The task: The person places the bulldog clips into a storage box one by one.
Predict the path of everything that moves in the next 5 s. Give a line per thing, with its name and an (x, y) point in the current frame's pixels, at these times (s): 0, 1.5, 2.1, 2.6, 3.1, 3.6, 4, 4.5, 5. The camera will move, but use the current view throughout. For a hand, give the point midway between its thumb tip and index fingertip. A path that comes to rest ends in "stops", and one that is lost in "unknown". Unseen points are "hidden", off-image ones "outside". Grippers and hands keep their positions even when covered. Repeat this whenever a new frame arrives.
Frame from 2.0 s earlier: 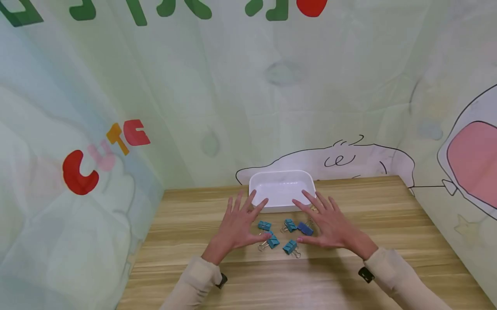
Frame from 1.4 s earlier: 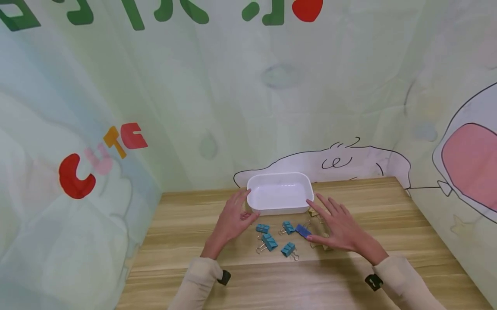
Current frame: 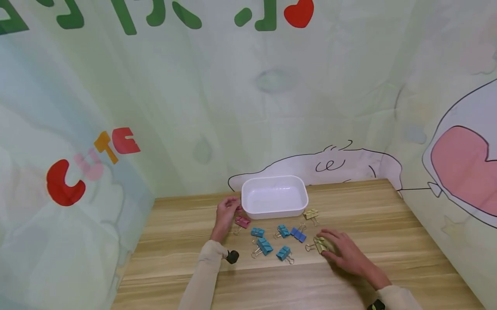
yellow binder clip: (319, 245) (317, 245) (310, 218) (293, 189) (283, 185) (288, 204) stops
right hand: (309, 242) (305, 244) (301, 218) (281, 192) (270, 188) (272, 182) (285, 184) (294, 198) (295, 212)

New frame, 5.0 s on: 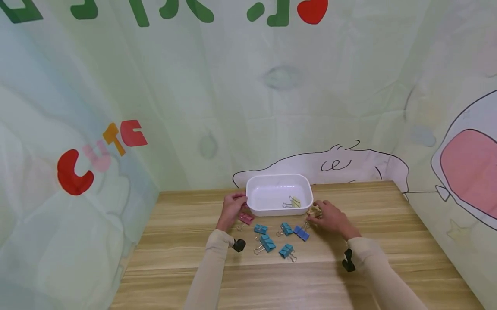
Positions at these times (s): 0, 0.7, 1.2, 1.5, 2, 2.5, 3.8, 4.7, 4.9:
yellow binder clip: (315, 213) (318, 211) (322, 202) (321, 190) (304, 185) (285, 187) (274, 202) stops
right hand: (299, 210) (303, 213) (310, 201) (308, 191) (290, 186) (271, 188) (270, 193) (280, 222) (282, 227)

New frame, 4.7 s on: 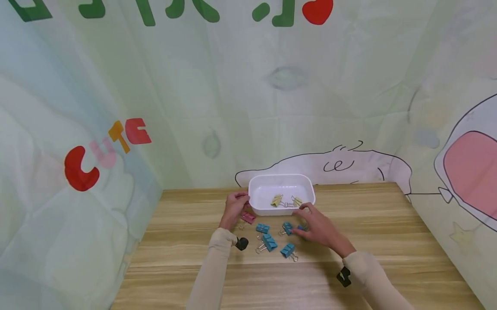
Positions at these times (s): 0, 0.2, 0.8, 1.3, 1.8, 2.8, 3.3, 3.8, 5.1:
blue binder clip: (302, 228) (302, 228) (305, 234) (305, 232) (299, 219) (270, 191) (269, 188) (263, 194) (263, 194)
right hand: (282, 222) (284, 226) (290, 232) (291, 229) (285, 217) (257, 190) (256, 188) (258, 184) (268, 209)

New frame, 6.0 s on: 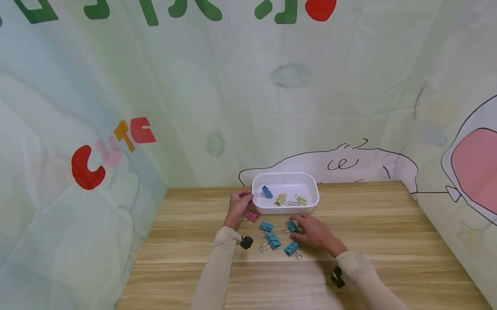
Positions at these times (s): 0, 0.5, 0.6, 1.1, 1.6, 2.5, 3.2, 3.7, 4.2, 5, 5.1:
teal binder clip: (292, 226) (293, 225) (294, 225) (294, 224) (289, 215) (291, 176) (289, 189) stops
right hand: (280, 226) (282, 225) (283, 226) (284, 224) (278, 215) (281, 176) (280, 172) (282, 176) (278, 194) (274, 245) (275, 248)

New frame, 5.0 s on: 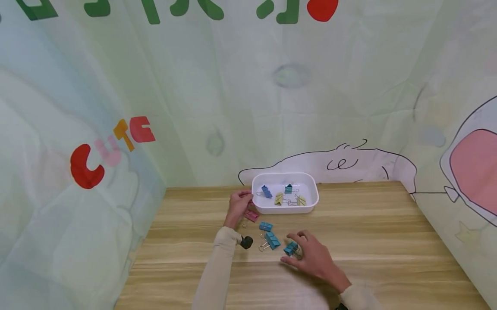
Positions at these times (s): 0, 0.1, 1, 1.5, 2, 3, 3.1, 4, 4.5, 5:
teal binder clip: (291, 248) (291, 248) (292, 248) (292, 248) (292, 239) (281, 191) (279, 188) (272, 181) (272, 180) (270, 202)
right hand: (274, 245) (275, 248) (280, 248) (280, 248) (280, 238) (270, 193) (268, 189) (261, 182) stops

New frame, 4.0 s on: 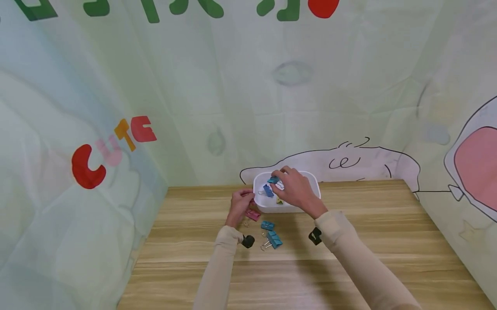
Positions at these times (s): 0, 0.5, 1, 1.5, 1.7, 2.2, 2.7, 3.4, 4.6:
teal binder clip: (273, 180) (274, 179) (272, 201) stops
right hand: (262, 181) (262, 180) (261, 182) (261, 209) (262, 217) (266, 236) stops

